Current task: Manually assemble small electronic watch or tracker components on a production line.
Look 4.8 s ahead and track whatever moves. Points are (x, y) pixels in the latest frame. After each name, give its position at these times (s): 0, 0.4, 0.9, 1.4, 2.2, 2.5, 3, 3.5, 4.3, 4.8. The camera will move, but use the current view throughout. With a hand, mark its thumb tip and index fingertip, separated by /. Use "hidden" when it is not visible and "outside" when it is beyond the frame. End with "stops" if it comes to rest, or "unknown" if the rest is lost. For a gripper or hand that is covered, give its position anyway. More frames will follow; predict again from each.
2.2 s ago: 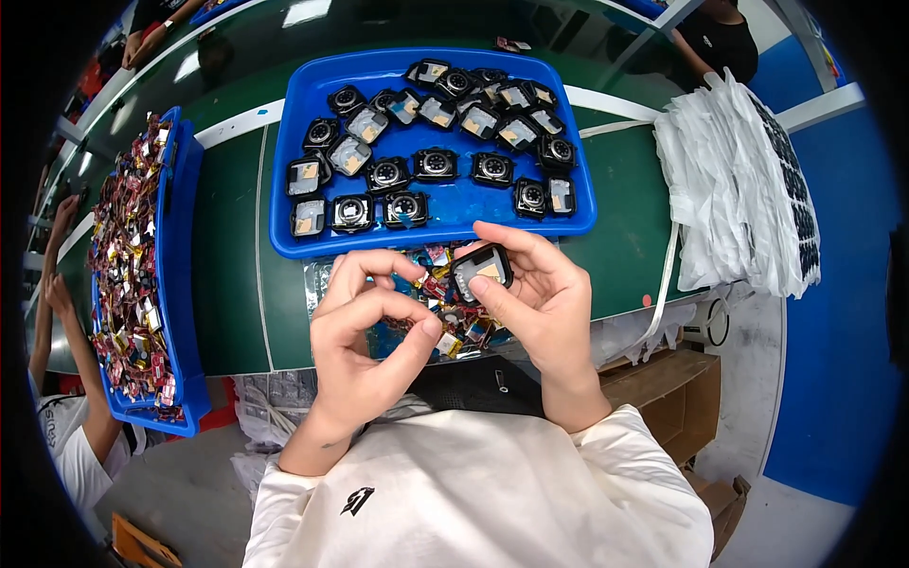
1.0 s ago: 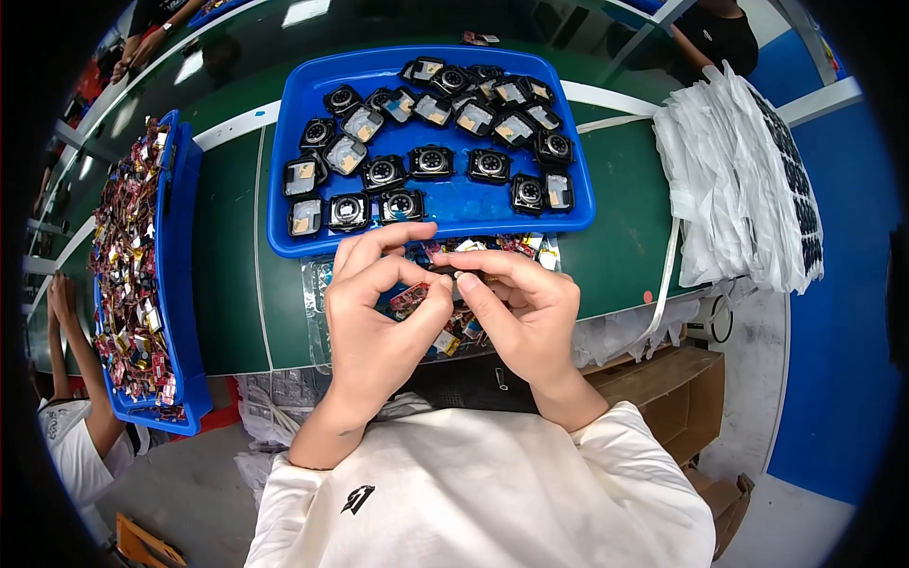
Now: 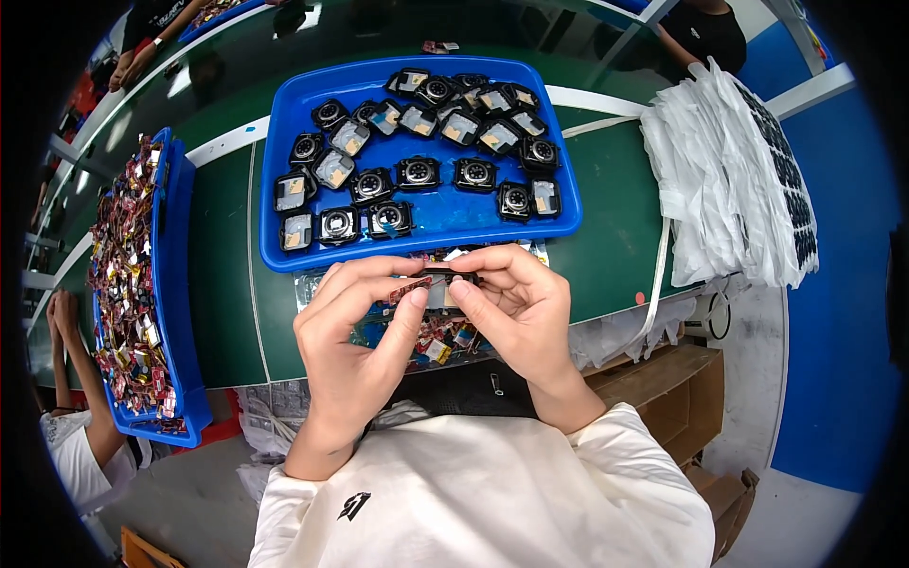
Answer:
black watch case: (446, 287) (453, 291) (466, 290) (448, 291) (592, 58) (569, 70) (560, 64) stops
red circuit board with battery: (409, 290) (418, 298) (428, 308) (446, 303) (589, 49) (567, 65) (486, 37) stops
red circuit board with battery: hidden hidden hidden hidden hidden hidden hidden (410, 290) (409, 332) (422, 325)
left hand: (417, 294)/(411, 285) (426, 301)/(421, 296) (430, 323)/(423, 309) (435, 315)/(428, 303) (356, 297)/(352, 308) (404, 300)/(396, 299) (458, 297)/(452, 276) (409, 308)/(396, 300) (423, 333)/(414, 313) (422, 333)/(415, 325)
right hand: (457, 287)/(454, 263) (459, 290)/(463, 268) (464, 293)/(480, 270) (460, 309)/(479, 296) (595, 56)/(595, 57) (580, 69)/(587, 76) (554, 85)/(550, 84) (434, 311)/(425, 295) (435, 321)/(435, 301) (442, 325)/(440, 311)

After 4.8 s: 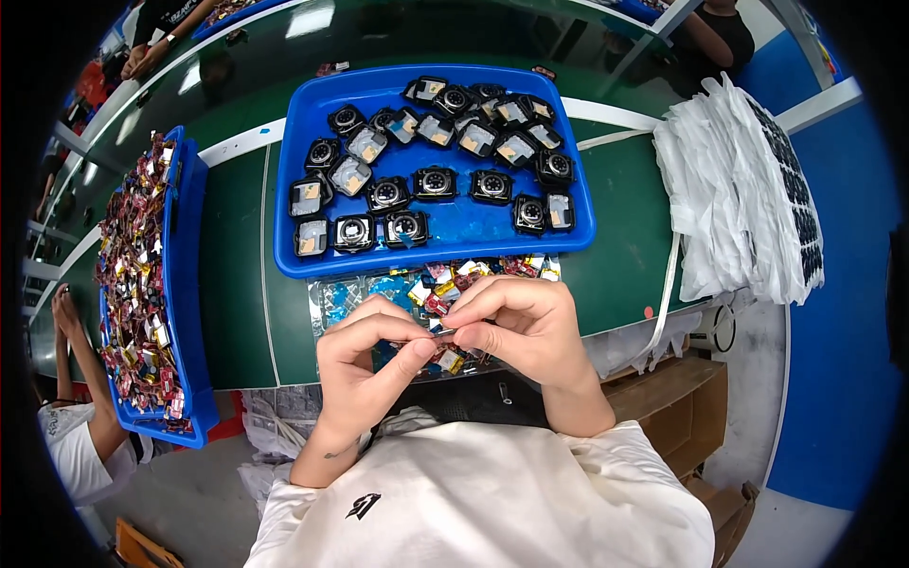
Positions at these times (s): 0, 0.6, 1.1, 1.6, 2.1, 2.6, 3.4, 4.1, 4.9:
black watch case: hidden hidden hidden (428, 143) (471, 215) (444, 279) (441, 285) (465, 287) (462, 304)
red circuit board with battery: (438, 335) (445, 363) (378, 293) (379, 277) (415, 303) (398, 306) (409, 298) (437, 313) (446, 313)
left hand: (437, 343)/(431, 335) (438, 353)/(431, 346) (361, 279)/(374, 281) (364, 268)/(380, 268) (399, 296)/(403, 296) (428, 296)/(422, 295) (422, 286)/(415, 285) (437, 320)/(432, 295) (436, 312)/(421, 292)
right hand: (458, 337)/(456, 323) (453, 309)/(457, 305) (464, 226)/(415, 220) (438, 173)/(412, 137) (530, 182)/(464, 175) (446, 296)/(442, 253) (438, 298)/(425, 262) (462, 288)/(466, 267) (463, 304)/(459, 281)

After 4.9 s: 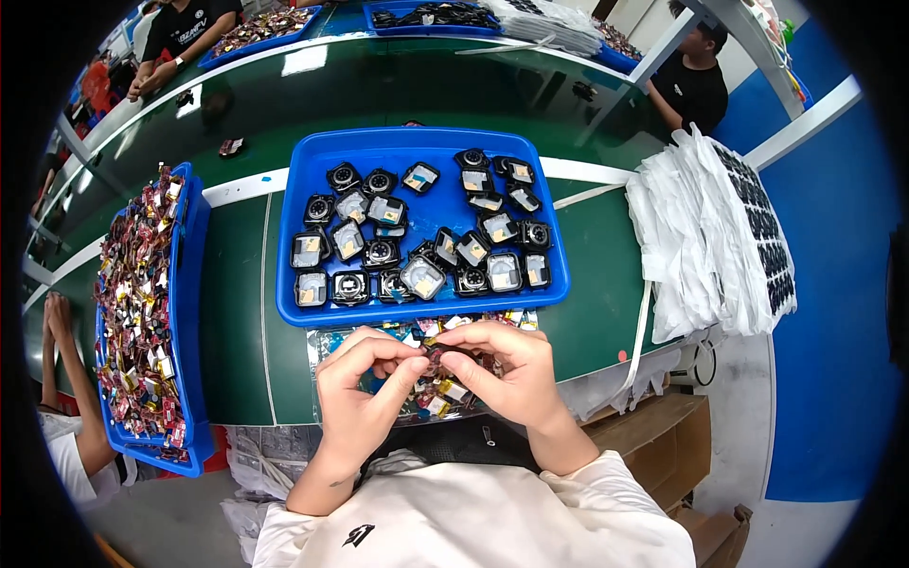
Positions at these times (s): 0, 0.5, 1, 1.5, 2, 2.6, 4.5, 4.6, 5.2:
black watch case: (447, 355) (560, 142) (551, 143) (551, 143) (551, 143) (551, 143) hidden hidden hidden
red circuit board with battery: (432, 362) (553, 140) (546, 151) stops
red circuit board with battery: hidden hidden hidden hidden (449, 347) (439, 335) (435, 358) (435, 360) (448, 380)
left hand: (424, 362)/(410, 343) (385, 363)/(379, 382) (428, 351)/(425, 340) (414, 345)/(407, 340) (392, 341)/(377, 333) (383, 333)/(380, 319) (418, 368)/(416, 351) (420, 368)/(418, 348) (432, 391)/(437, 383)
right hand: (448, 355)/(444, 334) (571, 135)/(572, 138) (573, 133)/(573, 134) (507, 231)/(495, 208) (454, 349)/(435, 320) (449, 336)/(448, 323) (456, 370)/(464, 359) (451, 373)/(457, 362) (464, 377)/(464, 356)

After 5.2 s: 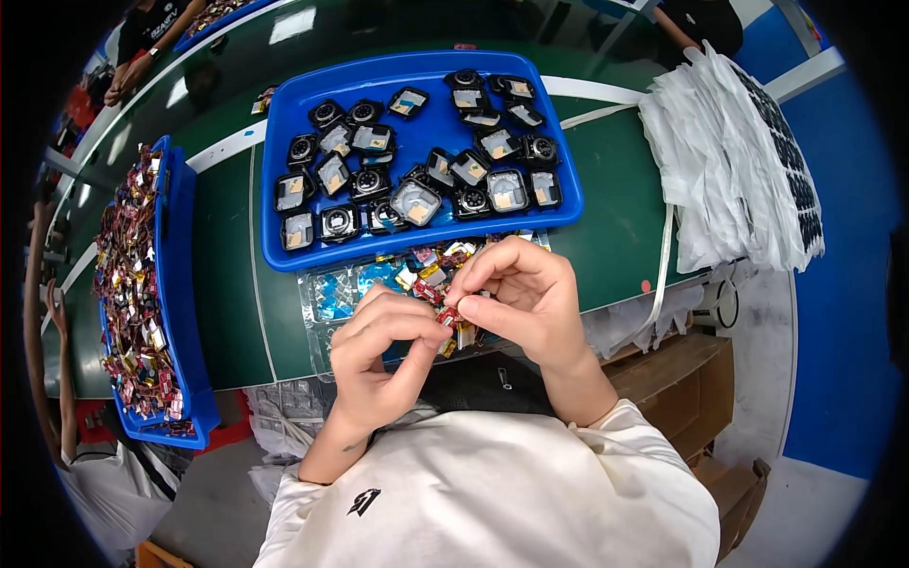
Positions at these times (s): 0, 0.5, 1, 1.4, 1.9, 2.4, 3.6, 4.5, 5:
black watch case: (507, 190) (507, 190) (507, 190) (507, 190) (507, 190) (501, 193) (437, 282) (443, 271) (451, 273)
red circuit board with battery: (447, 315) (430, 323) (427, 328) (441, 346) (412, 332) (418, 334) (397, 299) (409, 282) (417, 297)
left hand: (432, 329)/(435, 319) (404, 317)/(403, 307) (429, 330)/(423, 321) (439, 349)/(434, 338) (415, 332)/(409, 329) (418, 330)/(413, 328) (424, 292)/(419, 288) (426, 283)/(425, 273) (425, 304)/(420, 283)
right hand: (464, 310)/(463, 285) (430, 348)/(429, 312) (441, 336)/(447, 327) (453, 323)/(460, 315) (497, 222)/(533, 191) (515, 214)/(534, 212) (449, 295)/(425, 257) (443, 279)/(426, 252) (450, 272)/(445, 244)

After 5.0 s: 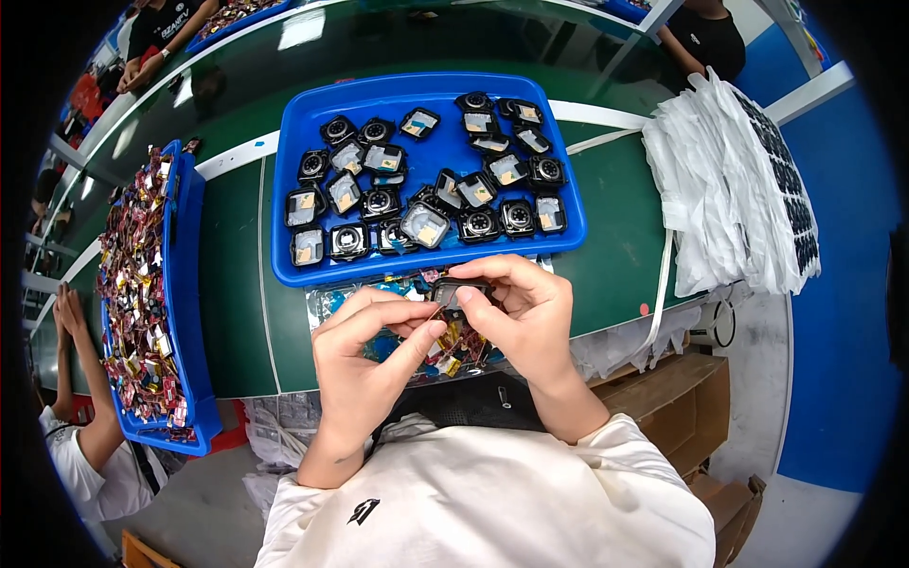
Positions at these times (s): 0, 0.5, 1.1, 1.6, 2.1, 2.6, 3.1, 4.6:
black watch case: (460, 295) (473, 295) (452, 307) (444, 290) (520, 64) (503, 71) hidden hidden
red circuit board with battery: (428, 318) (452, 318) (434, 318) (420, 293) (511, 60) (493, 68) stops
red circuit board with battery: hidden hidden hidden hidden hidden (435, 297) (442, 321) (416, 328)
left hand: (433, 324)/(430, 304) (444, 337)/(434, 316) (426, 323)/(420, 311) (405, 311)/(383, 303) (387, 301)/(391, 310) (437, 307)/(426, 295) (439, 338)/(422, 324) (420, 335)/(405, 318)
right hand: (459, 294)/(455, 266) (469, 292)/(472, 270) (447, 321)/(453, 295) (457, 286)/(451, 252) (523, 55)/(528, 62) (517, 71)/(514, 70) (451, 316)/(445, 294) (449, 330)/(441, 314)

